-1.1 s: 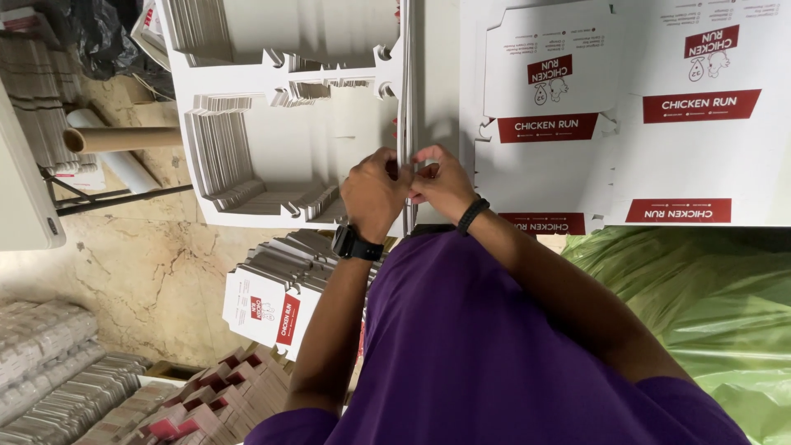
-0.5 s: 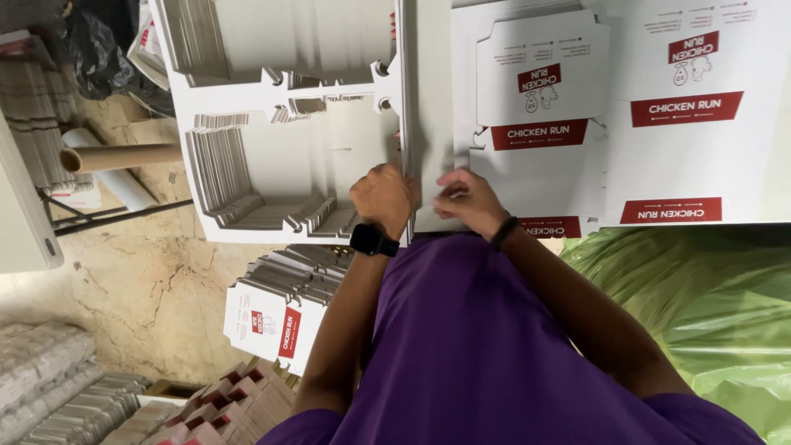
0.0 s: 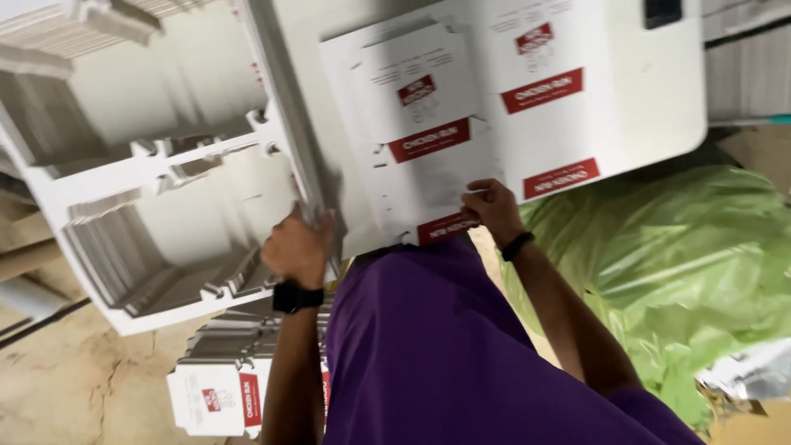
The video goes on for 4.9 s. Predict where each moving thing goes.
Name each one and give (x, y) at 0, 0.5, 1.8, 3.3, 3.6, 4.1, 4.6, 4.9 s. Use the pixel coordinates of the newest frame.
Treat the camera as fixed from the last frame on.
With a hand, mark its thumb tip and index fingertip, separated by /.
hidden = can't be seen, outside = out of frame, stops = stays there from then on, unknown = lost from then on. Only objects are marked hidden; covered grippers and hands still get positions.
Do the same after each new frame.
stack of white die-cut cardboard frames: (154, 167) (166, 167) (172, 169) (175, 175) (178, 173) (174, 175) (171, 165) (166, 164)
left hand: (328, 216)/(308, 214) (328, 246)/(316, 244) (328, 238)/(320, 247) (321, 214)/(309, 210) (319, 215)/(312, 212) (331, 202)/(301, 211) (278, 100)/(265, 102) (274, 105)/(262, 109)
right hand: (464, 197)/(469, 189) (476, 195)/(480, 187) (539, 172)/(542, 164) (545, 184)/(550, 177) (539, 190)/(543, 183) (545, 186)/(549, 179) (570, 205)/(573, 201) (557, 222)/(562, 215)

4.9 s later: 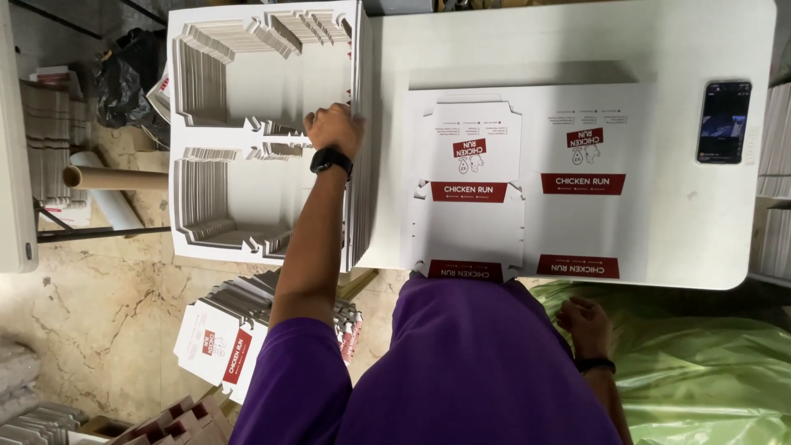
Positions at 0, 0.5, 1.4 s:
left hand: (356, 121)/(346, 121) (359, 59)/(342, 66) (357, 52)/(346, 55)
right hand: (563, 303)/(571, 301) (583, 265)/(589, 265) (577, 261)/(582, 259)

